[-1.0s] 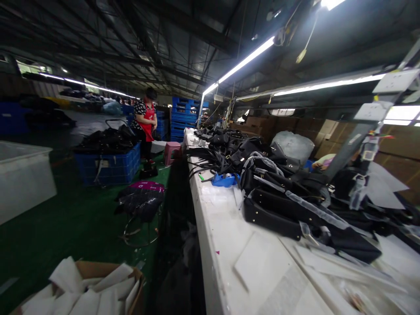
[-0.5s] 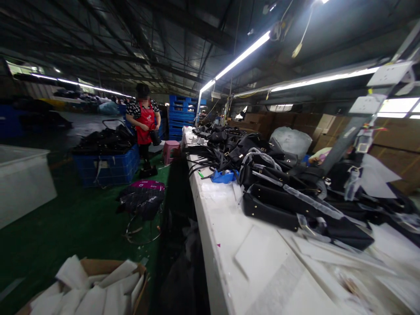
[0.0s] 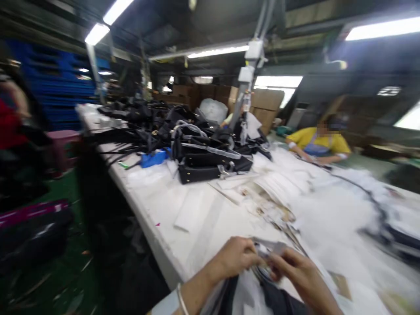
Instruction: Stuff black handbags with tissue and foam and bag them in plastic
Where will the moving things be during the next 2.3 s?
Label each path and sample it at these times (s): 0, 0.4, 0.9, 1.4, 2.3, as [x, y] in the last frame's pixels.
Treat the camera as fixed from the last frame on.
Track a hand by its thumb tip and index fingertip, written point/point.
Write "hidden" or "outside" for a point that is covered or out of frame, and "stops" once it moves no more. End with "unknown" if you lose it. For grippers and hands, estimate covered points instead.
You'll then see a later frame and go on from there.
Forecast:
brown paper hang tag: hidden [268, 258] [258, 283] [250, 288] [249, 290]
left hand: [269, 268]/[261, 268] [265, 247]/[274, 253] [278, 274]/[276, 269] [272, 263]/[267, 259] [272, 267]/[267, 261]
right hand: [269, 253]/[278, 275] [263, 263]/[272, 277] [266, 287]/[268, 284] [262, 283]/[256, 271] [258, 280]/[252, 273]

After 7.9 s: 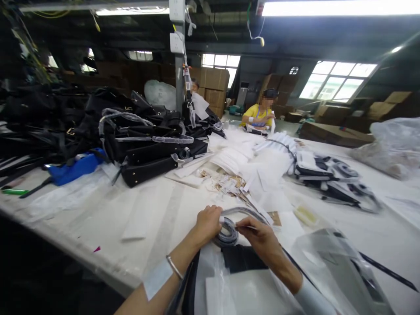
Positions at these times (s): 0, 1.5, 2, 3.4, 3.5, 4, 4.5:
coiled strap in plastic wrap: [226, 234] [218, 225] [219, 224] [226, 234] [225, 232] [226, 232] [221, 230]
brown paper hang tag: [248, 227] [225, 226] hidden hidden hidden hidden hidden
left hand: [219, 226]/[222, 214] [214, 199]/[212, 213] [222, 203]/[219, 205] [226, 218]/[221, 208] [224, 220]/[220, 215] [225, 217]/[221, 215] [221, 214]/[217, 213]
right hand: [238, 228]/[238, 229] [224, 216]/[220, 216] [223, 215]/[216, 211] [223, 217]/[228, 215] [223, 215]/[229, 214] [227, 214]/[224, 214] [224, 223]/[216, 218]

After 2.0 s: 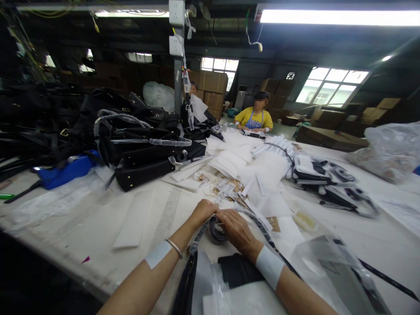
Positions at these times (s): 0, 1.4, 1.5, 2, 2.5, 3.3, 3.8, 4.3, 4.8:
coiled strap in plastic wrap: [217, 231] [225, 242] [223, 240] [224, 239] [218, 237] [222, 232] stops
left hand: [220, 208]/[217, 211] [224, 225]/[219, 213] [222, 227]/[218, 221] [223, 223]/[219, 221] [219, 221]/[215, 219] [223, 221]/[218, 215] [218, 220]/[215, 212] [218, 220]/[216, 212] [217, 213]/[216, 216]
right hand: [222, 222]/[214, 217] [221, 223]/[227, 221] [221, 222]/[227, 221] [225, 220]/[222, 220] [222, 230]/[214, 224] [353, 260]/[341, 253] outside outside [268, 246]/[266, 239]

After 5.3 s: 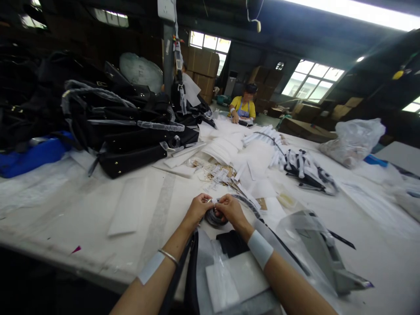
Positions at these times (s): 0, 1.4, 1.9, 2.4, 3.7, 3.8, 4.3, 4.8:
left hand: [215, 205]/[211, 199] [219, 208]/[214, 201] [220, 210]/[214, 201] [219, 207]/[210, 196] [212, 205]/[211, 201] [204, 202]/[205, 195] [195, 192]/[198, 172] [194, 194]/[194, 173]
right hand: [216, 205]/[220, 203] [218, 205]/[216, 203] [216, 198]/[215, 201] [217, 211]/[212, 207] [232, 167]/[231, 156] [220, 169]/[224, 156] [222, 171]/[226, 152] [240, 118]/[251, 112]

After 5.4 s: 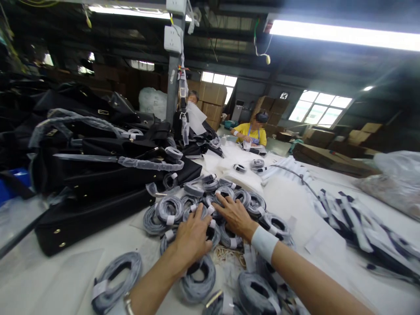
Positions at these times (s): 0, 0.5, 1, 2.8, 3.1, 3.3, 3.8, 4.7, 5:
bunch of coiled straps: [192, 267] [192, 267] [192, 267] hidden [235, 142] [244, 165] stops
bunch of coiled straps: [228, 199] [238, 189] [246, 174] hidden [270, 153] [263, 174] stops
handful of coiled straps: hidden hidden hidden hidden [219, 214] [219, 214] [213, 215] [213, 226] [217, 237]
left hand: [204, 242]/[211, 218] [205, 210]/[214, 202] [200, 178]/[204, 166] unknown
right hand: [229, 218]/[213, 205] [240, 208]/[228, 201] [241, 184]/[238, 177] unknown

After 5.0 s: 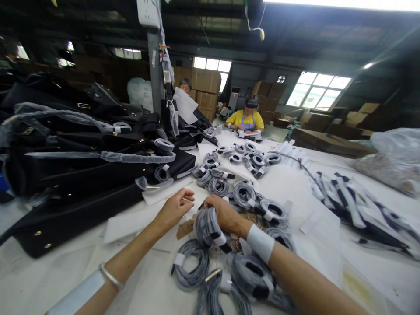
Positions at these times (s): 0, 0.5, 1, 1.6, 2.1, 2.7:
coiled strap in plastic wrap: [222, 297] [222, 297] [222, 297] [222, 297] [222, 297] outside
left hand: [194, 204]/[194, 196] [188, 292]/[207, 252] unknown
right hand: [211, 214]/[207, 213] [261, 188]/[255, 176] unknown

